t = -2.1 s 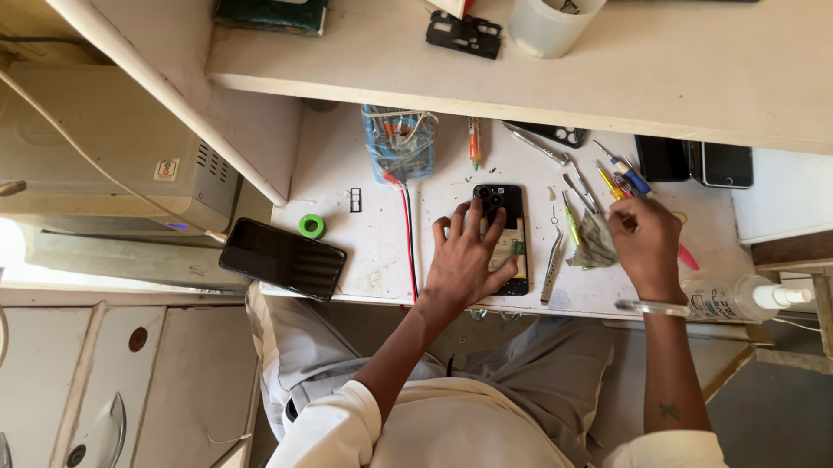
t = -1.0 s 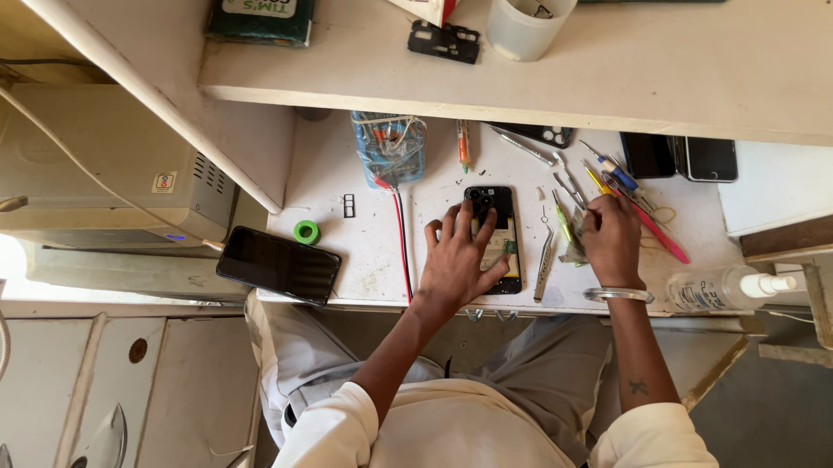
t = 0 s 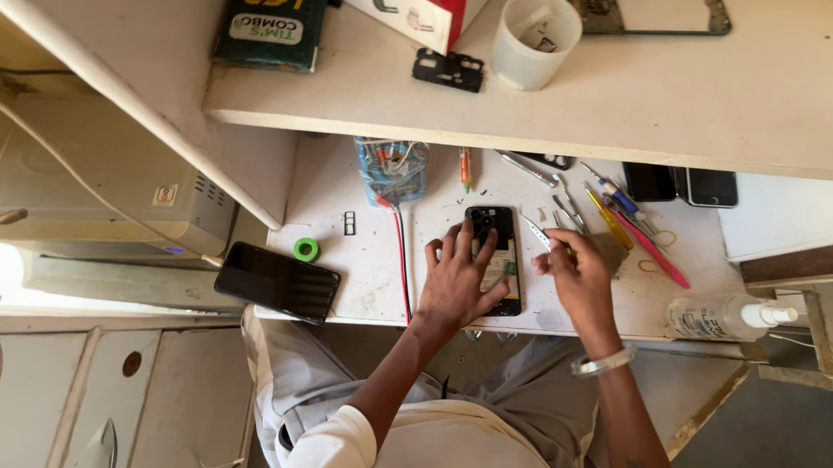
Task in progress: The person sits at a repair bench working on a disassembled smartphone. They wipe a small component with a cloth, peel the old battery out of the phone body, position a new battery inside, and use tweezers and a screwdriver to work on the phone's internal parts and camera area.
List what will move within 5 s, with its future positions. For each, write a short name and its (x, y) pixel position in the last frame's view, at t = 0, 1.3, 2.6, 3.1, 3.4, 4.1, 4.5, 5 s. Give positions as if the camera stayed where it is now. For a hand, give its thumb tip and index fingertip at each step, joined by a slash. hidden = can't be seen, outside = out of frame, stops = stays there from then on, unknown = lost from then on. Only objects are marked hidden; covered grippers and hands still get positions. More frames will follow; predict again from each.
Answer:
curved metal tweezers: (539, 235) (506, 256) (503, 181) (523, 198) (523, 216) (533, 197) (526, 190) (522, 186)
right hand: (551, 246)/(544, 237) (500, 260)/(501, 258) (497, 187)/(502, 184) (516, 201)/(517, 195) (523, 219)/(525, 210) (534, 188)/(532, 191) (528, 174)/(527, 178) (525, 166)/(523, 175)

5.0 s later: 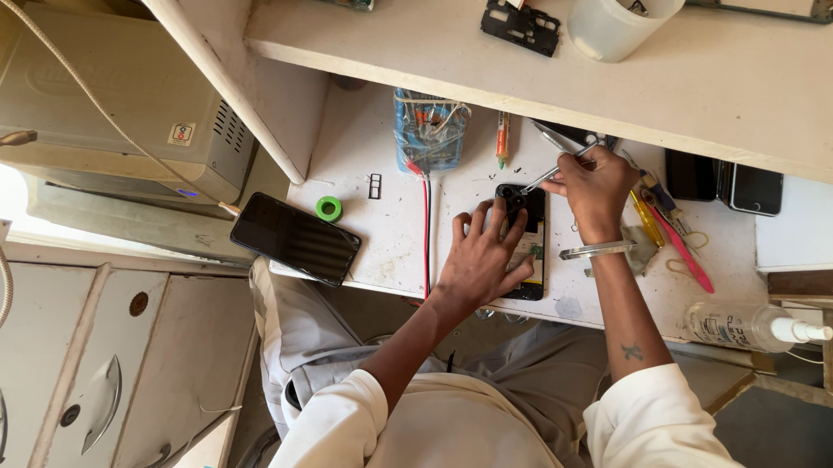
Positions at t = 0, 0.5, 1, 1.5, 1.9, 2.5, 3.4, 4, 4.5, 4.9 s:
curved metal tweezers: (557, 169) (558, 164) (559, 177) (562, 187) (556, 199) (549, 196) (550, 186) (552, 189) (547, 190) (545, 186)
right hand: (561, 148)/(558, 157) (556, 142)/(557, 155) (569, 155)/(568, 171) (558, 184)/(557, 190) (553, 196)/(551, 197) (543, 195)/(544, 197) (542, 185)/(547, 185) (546, 188)/(548, 189) (542, 189)/(546, 189) (538, 187)/(544, 189)

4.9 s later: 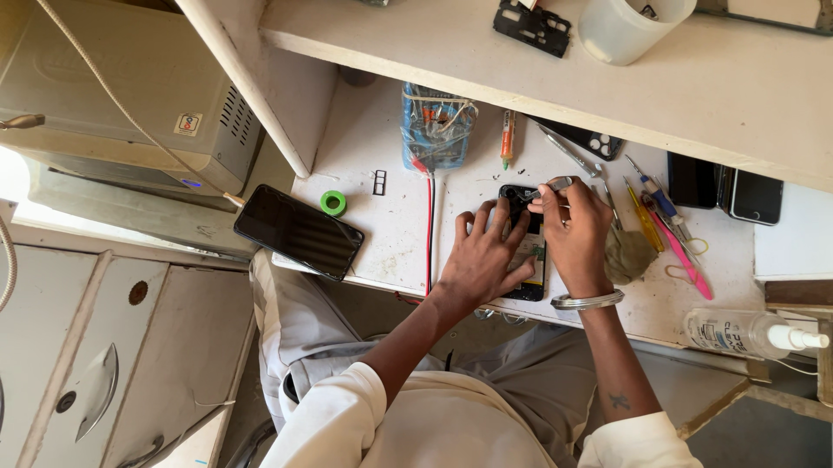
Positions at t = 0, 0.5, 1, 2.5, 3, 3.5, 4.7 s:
curved metal tweezers: (548, 189) (547, 189) (550, 185) (548, 182) (552, 182) (594, 210) (537, 226)
left hand: (532, 263)/(521, 212) (534, 263)/(522, 212) (535, 262)/(522, 211) (536, 262)/(524, 211) (537, 262)/(524, 211) (533, 262)/(520, 212) (515, 252)/(488, 217)
right hand: (540, 189)/(546, 191) (537, 190)/(545, 193) (542, 186)/(548, 190) (536, 185)/(545, 189) (544, 185)/(552, 187) (592, 219)/(583, 201) (537, 241)/(534, 206)

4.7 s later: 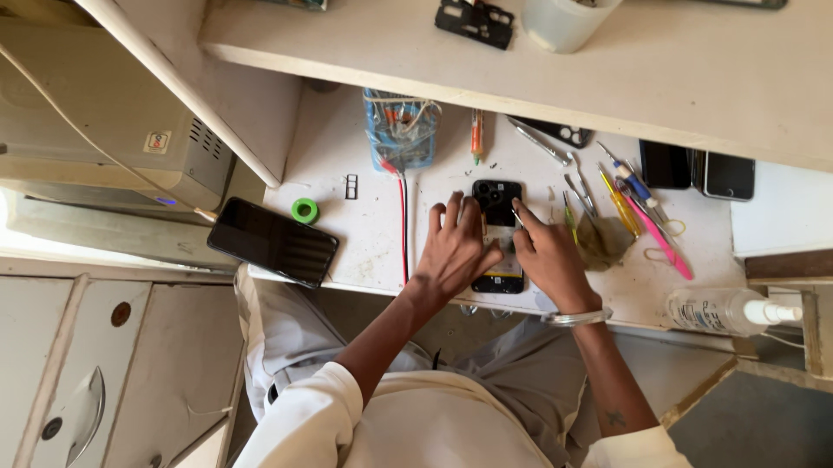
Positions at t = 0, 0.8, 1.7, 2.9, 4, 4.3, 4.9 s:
curved metal tweezers: (518, 218) (523, 211) (557, 154) (470, 184) (550, 212) (545, 211) (528, 206)
right hand: (519, 233)/(514, 199) (524, 223)/(520, 189) (565, 171)/(553, 155) (478, 184)/(469, 175) (544, 214)/(544, 205) (540, 211)/(539, 204) (523, 208)/(521, 201)

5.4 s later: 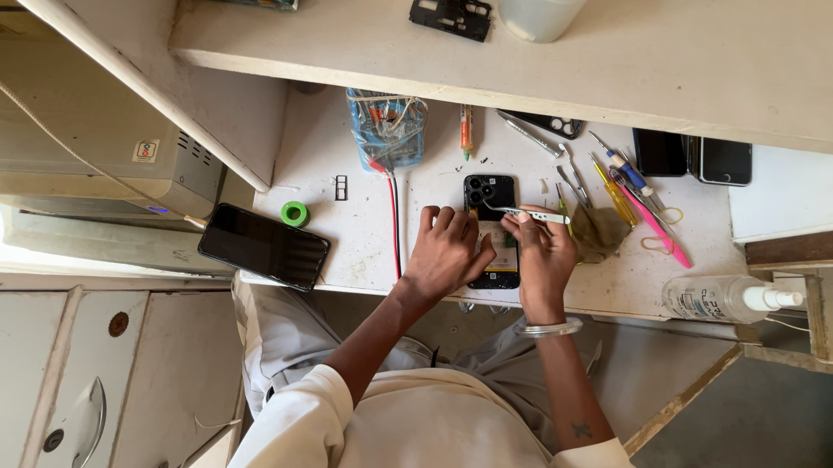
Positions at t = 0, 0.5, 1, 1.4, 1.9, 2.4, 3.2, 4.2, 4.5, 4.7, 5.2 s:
curved metal tweezers: (530, 214) (525, 216) (524, 215) (524, 187) (520, 180) (520, 176) (521, 172) (509, 156) (508, 157) (507, 156) (516, 156)
right hand: (523, 215)/(523, 208) (521, 218)/(521, 209) (520, 217)/(519, 208) (519, 186)/(518, 178) (513, 180)/(510, 174) (512, 178)/(510, 173) (514, 175)/(512, 168) (507, 160)/(501, 160) (503, 161)/(500, 162) (501, 161)/(500, 164) (508, 160)/(503, 155)

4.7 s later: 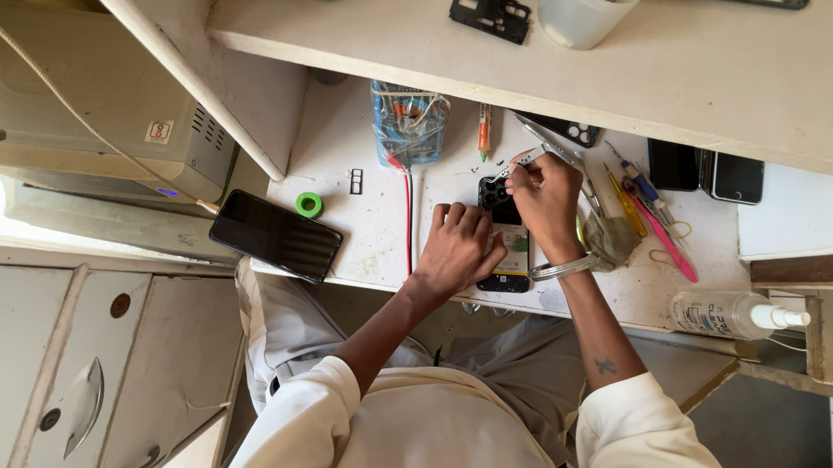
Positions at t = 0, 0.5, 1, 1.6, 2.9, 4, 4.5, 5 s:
curved metal tweezers: (521, 160) (529, 160) (538, 167) (531, 166) (527, 161) (568, 190) (590, 209) (570, 229)
left hand: (500, 240)/(481, 225) (498, 238)/(479, 224) (487, 205)/(466, 175) (488, 191)/(479, 167) (491, 198)/(480, 172) (478, 195)/(472, 173) (486, 201)/(474, 173) (490, 203)/(475, 173)
right hand: (514, 165)/(513, 168) (521, 164)/(516, 159) (523, 166)/(519, 161) (525, 160)/(520, 160) (518, 155)/(511, 150) (571, 189)/(566, 184) (586, 214)/(581, 207) (561, 231)/(561, 221)

